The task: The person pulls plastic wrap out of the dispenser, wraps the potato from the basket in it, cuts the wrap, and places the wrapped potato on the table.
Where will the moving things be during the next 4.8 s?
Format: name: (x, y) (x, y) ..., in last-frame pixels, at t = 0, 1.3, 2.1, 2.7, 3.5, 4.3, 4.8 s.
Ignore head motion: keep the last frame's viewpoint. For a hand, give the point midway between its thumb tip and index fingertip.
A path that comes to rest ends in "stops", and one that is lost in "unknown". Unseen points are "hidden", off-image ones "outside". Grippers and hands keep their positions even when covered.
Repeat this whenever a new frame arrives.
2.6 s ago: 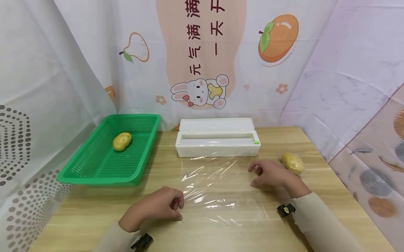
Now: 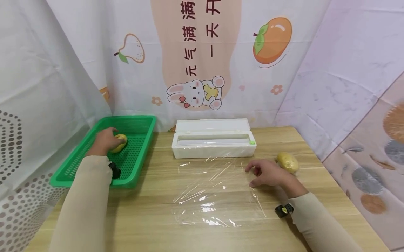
yellow potato: (120, 143) (119, 136) (114, 117) (127, 110) (159, 131) (194, 158) (212, 181)
left hand: (116, 136) (110, 137) (107, 115) (121, 109) (153, 132) (189, 161) (208, 184)

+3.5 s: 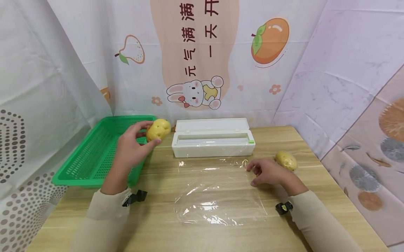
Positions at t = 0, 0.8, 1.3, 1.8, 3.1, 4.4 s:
yellow potato: (158, 130) (193, 157) (211, 178) (219, 194) stops
left hand: (153, 131) (188, 159) (207, 182) (216, 195) (216, 196) (194, 204)
right hand: (250, 179) (250, 179) (250, 179) (250, 179) (249, 179) (252, 191)

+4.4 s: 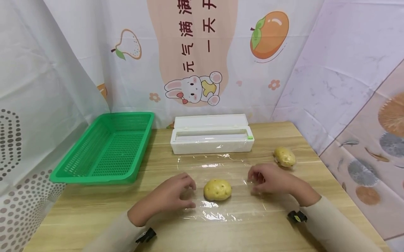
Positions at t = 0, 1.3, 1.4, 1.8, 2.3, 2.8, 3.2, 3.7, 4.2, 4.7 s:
yellow potato: (218, 190) (218, 190) (218, 190) (218, 190) (218, 190) (218, 190) (218, 190) (217, 187) (215, 181) (216, 183)
clear plastic wrap sheet: (217, 182) (217, 180) (217, 180) (217, 177) (217, 175) (217, 174) (216, 173) (216, 173) (216, 170) (215, 170)
left hand: (193, 201) (180, 219) (180, 218) (180, 208) (181, 197) (181, 191) (181, 189) (182, 187) (182, 180) (186, 183)
right hand: (251, 188) (258, 217) (258, 216) (258, 205) (257, 194) (253, 188) (252, 186) (252, 186) (247, 180) (243, 182)

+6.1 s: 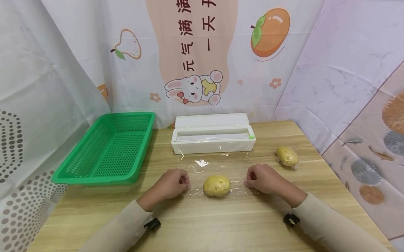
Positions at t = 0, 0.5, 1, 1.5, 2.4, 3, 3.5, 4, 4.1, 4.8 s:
yellow potato: (217, 185) (217, 186) (217, 185) (217, 185) (218, 184) (218, 180) (218, 176) (218, 171) (218, 170) (216, 167)
clear plastic wrap sheet: (217, 172) (216, 172) (216, 170) (216, 168) (216, 168) (216, 166) (217, 164) (216, 161) (216, 161) (215, 158)
left hand: (186, 188) (185, 187) (207, 197) (209, 191) (210, 189) (210, 184) (210, 178) (207, 169) (206, 167) (205, 164)
right hand: (247, 186) (248, 184) (228, 200) (224, 193) (226, 184) (223, 183) (222, 178) (223, 170) (223, 169) (222, 163)

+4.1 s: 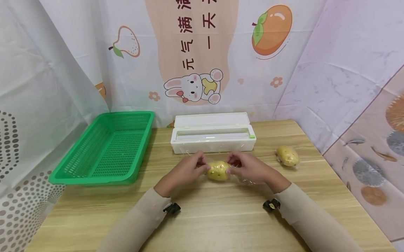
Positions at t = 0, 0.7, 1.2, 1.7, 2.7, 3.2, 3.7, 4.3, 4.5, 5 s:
clear plastic wrap sheet: (217, 161) (213, 158) (211, 158) (211, 160) (215, 161) (217, 161) (225, 160) stops
left hand: (206, 168) (205, 164) (205, 164) (204, 165) (203, 169) (208, 171) (203, 169) (208, 166) (211, 158) (219, 140)
right hand: (224, 169) (222, 163) (221, 162) (226, 168) (233, 170) (239, 164) (250, 141) (252, 138) stops

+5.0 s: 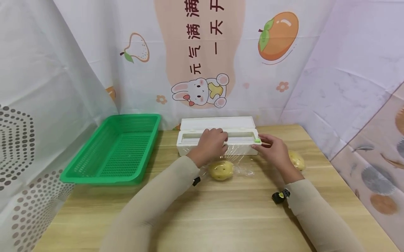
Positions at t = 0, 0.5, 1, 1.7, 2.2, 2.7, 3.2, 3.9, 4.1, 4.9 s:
left hand: (225, 143) (234, 138) (254, 140) (256, 142) (253, 143) (251, 143) (249, 143) (240, 143) (236, 143) (215, 143)

